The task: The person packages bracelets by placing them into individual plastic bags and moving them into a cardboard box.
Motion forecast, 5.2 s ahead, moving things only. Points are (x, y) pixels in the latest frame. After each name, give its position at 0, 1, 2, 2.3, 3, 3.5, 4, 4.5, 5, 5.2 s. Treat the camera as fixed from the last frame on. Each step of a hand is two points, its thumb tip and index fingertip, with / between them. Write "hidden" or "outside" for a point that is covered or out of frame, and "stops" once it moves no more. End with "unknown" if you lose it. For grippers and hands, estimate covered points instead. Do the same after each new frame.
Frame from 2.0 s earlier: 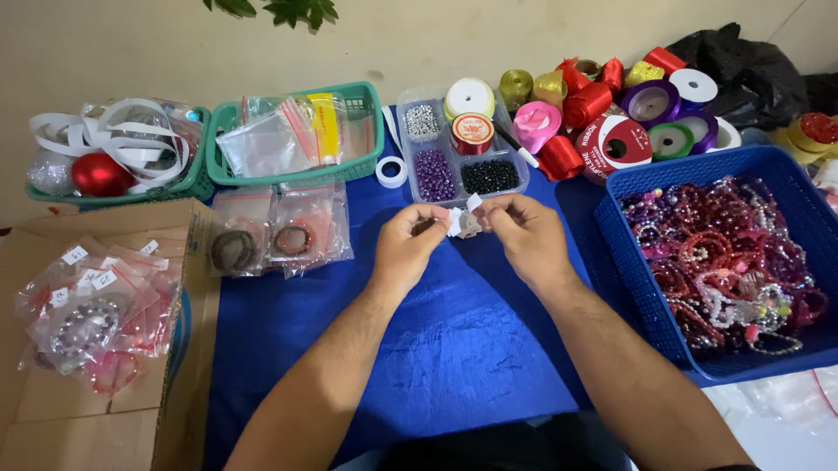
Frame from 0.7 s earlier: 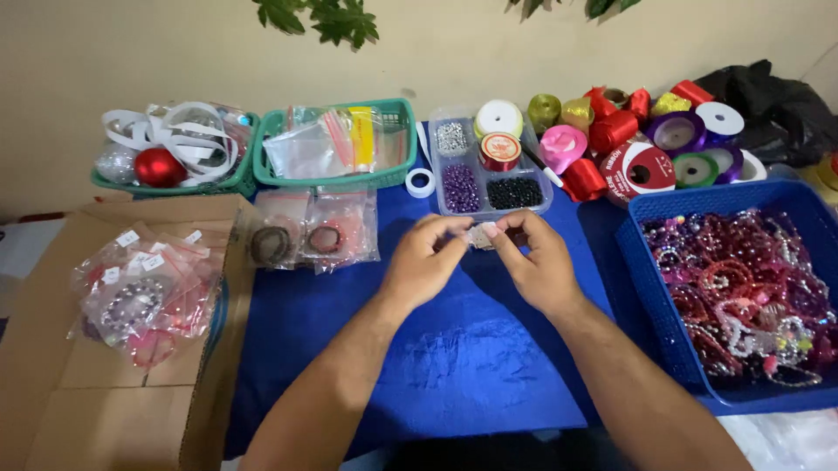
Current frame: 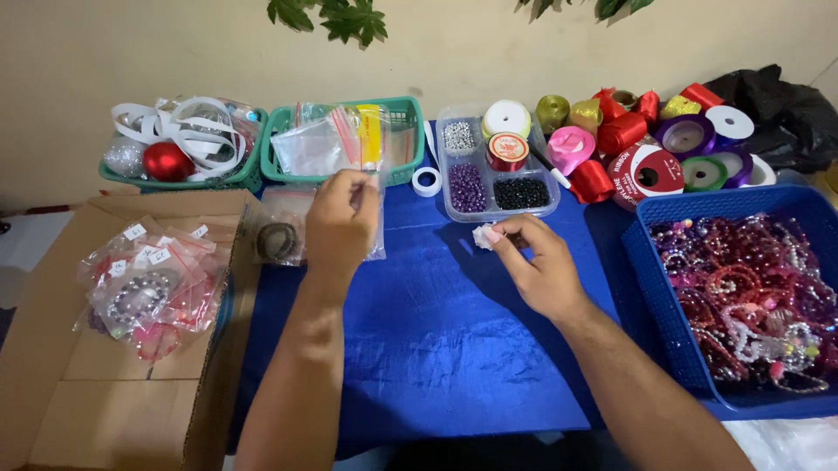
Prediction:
clear bag with dark red bracelet: (356, 225) (462, 270) (464, 272) (465, 272) (463, 273) (402, 204) (154, 308) (168, 317) (186, 329) (186, 329)
left hand: (372, 180)/(364, 184) (468, 237)/(479, 243) (473, 250)/(478, 253) (471, 253)/(478, 257) (470, 243)/(476, 254) (382, 176)/(387, 186) (131, 270)/(114, 281) (254, 169)/(235, 165) (472, 240)/(469, 225) (477, 245)/(474, 233)
right hand: (493, 236)/(494, 233) (491, 246)/(494, 241) (493, 248)/(489, 250) (497, 245)/(488, 258) (479, 261)/(480, 259) (501, 249)/(496, 232) (514, 236)/(514, 224) (510, 233)/(519, 229) (501, 252)/(501, 236) (495, 254)/(492, 234)

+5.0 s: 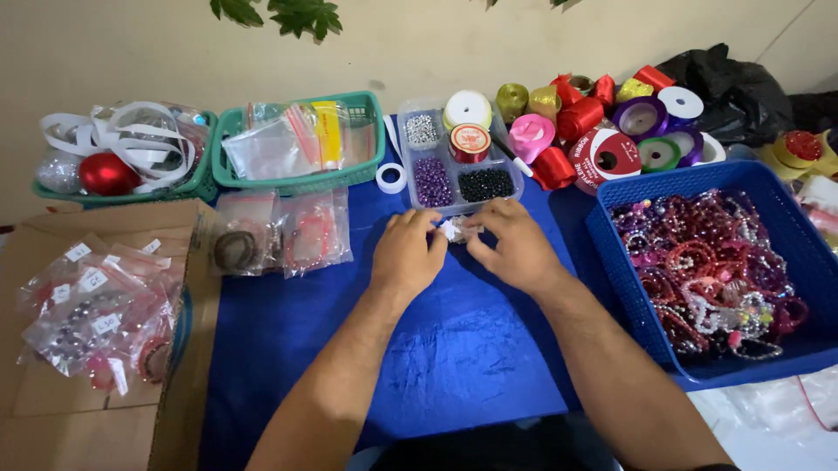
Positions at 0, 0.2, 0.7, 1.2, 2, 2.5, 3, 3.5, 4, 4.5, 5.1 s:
clear bag with large red bead bracelet: (316, 233) (316, 233) (316, 233) (316, 233) (316, 233) (316, 233) (316, 233) (316, 233) (316, 233) (319, 228) (424, 255)
left hand: (441, 231)/(436, 217) (446, 236)/(442, 224) (445, 235)/(442, 223) (446, 238)/(448, 226) (441, 239)/(447, 225) (441, 244)/(447, 228) (443, 244)/(450, 230) (441, 244)/(448, 228) (431, 235)/(430, 220) (324, 195)/(316, 201) (422, 218)/(439, 221)
right hand: (470, 242)/(469, 225) (465, 243)/(460, 224) (462, 241)/(461, 227) (460, 239)/(461, 229) (461, 232)/(466, 227) (465, 228)/(471, 225) (456, 237)/(466, 230) (459, 235)/(468, 230) (472, 219)/(475, 213) (467, 228)/(471, 222) (462, 234)/(464, 224)

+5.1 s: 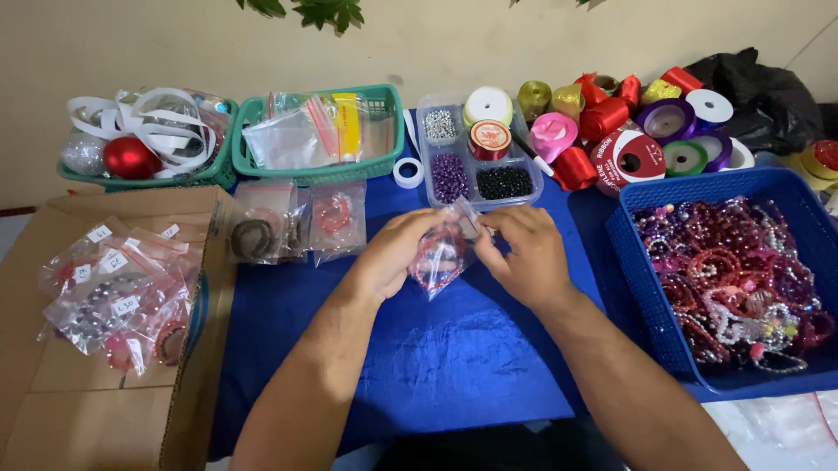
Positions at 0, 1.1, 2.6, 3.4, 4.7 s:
clear bag with large red bead bracelet: (440, 253) (442, 261) (450, 264) (134, 294) (119, 306)
left hand: (440, 215)/(457, 219) (442, 219)/(461, 225) (451, 232)/(457, 236) (124, 261)/(101, 279) (458, 253)/(467, 233)
right hand: (481, 233)/(484, 223) (468, 254)/(470, 235) (480, 229)/(471, 237) (495, 218)/(497, 212) (482, 236)/(485, 222)

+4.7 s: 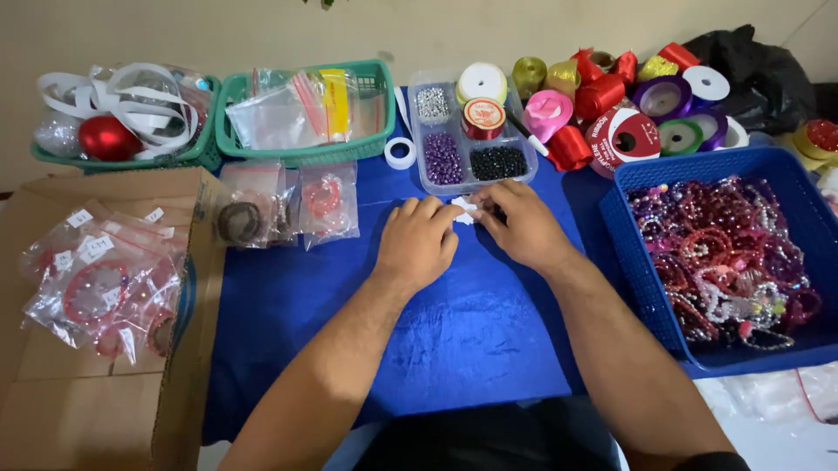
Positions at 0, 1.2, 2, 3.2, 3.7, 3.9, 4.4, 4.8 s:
right hand: (474, 214)/(477, 200) (473, 215)/(469, 204) (475, 227)/(479, 216) (470, 219)/(477, 217) (487, 227)/(486, 206) (486, 228)/(482, 207) (474, 234)/(475, 214) (472, 226)/(478, 218)

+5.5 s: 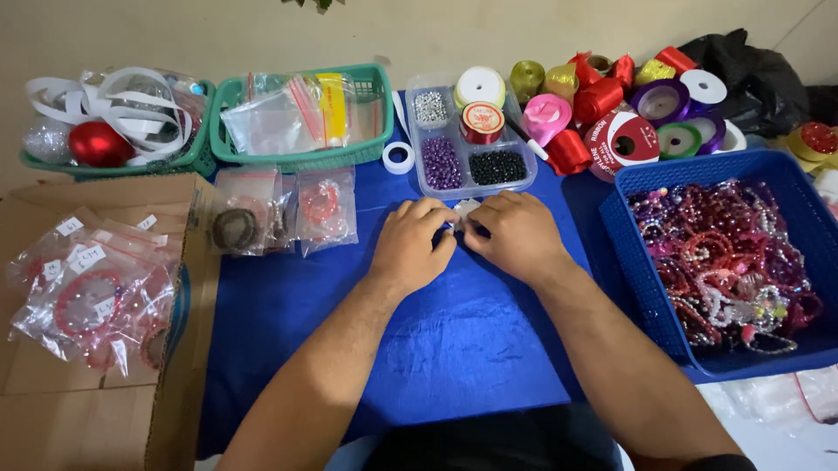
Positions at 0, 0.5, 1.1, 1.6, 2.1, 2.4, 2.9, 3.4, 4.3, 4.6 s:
clear bag with small red bead bracelet: (326, 208) (326, 208) (326, 208) (326, 208) (326, 208) (326, 208) (326, 208) (326, 208) (413, 223) (445, 248)
left hand: (449, 234)/(453, 219) (449, 236)/(453, 219) (450, 239)/(457, 219) (448, 240)/(457, 220) (448, 242)/(456, 218) (448, 242)/(455, 221) (456, 232)/(465, 202) (455, 229)/(455, 206) (389, 188)/(404, 188) (435, 219)/(454, 216)
right hand: (470, 230)/(478, 222) (468, 231)/(477, 223) (470, 229)/(476, 223) (473, 225)/(478, 215) (483, 217)/(485, 211) (487, 211)/(491, 206) (489, 206)/(481, 205) (473, 210)/(472, 206) (469, 218)/(469, 211) (472, 216)/(468, 216)

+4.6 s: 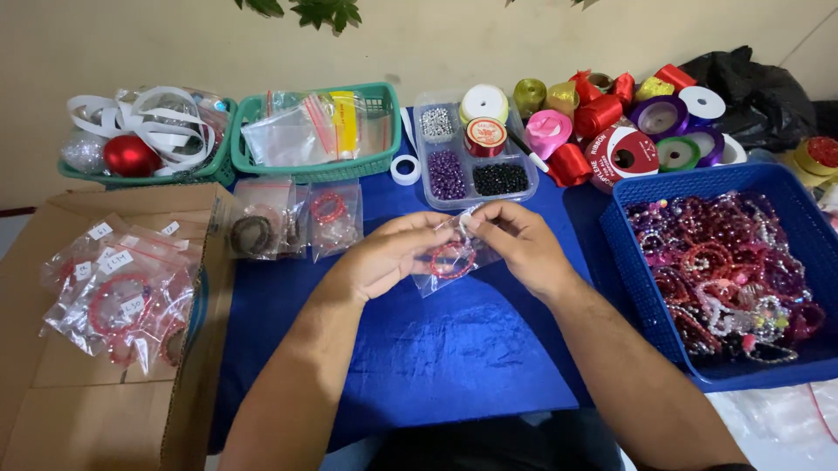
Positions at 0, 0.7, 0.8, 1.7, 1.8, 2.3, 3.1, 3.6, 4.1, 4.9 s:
clear bag with small red bead bracelet: (449, 256) (448, 261) (446, 261) (444, 259) (444, 255) (443, 263) (166, 236) (99, 387) stops
left hand: (439, 229)/(458, 226) (440, 238)/(460, 229) (440, 241)/(460, 229) (447, 240)/(453, 247) (444, 237)/(449, 244) (444, 241)/(450, 246) (148, 180)/(171, 183) (152, 314)/(160, 308) (242, 263)/(232, 246) (462, 238)/(468, 227)
right hand: (475, 226)/(472, 226) (472, 234)/(483, 232) (471, 236)/(483, 230) (458, 259)/(458, 233) (461, 255)/(459, 238) (460, 258)/(464, 257) (503, 213)/(496, 217) (496, 216)/(495, 219) (495, 214)/(500, 212) (484, 250)/(484, 238)

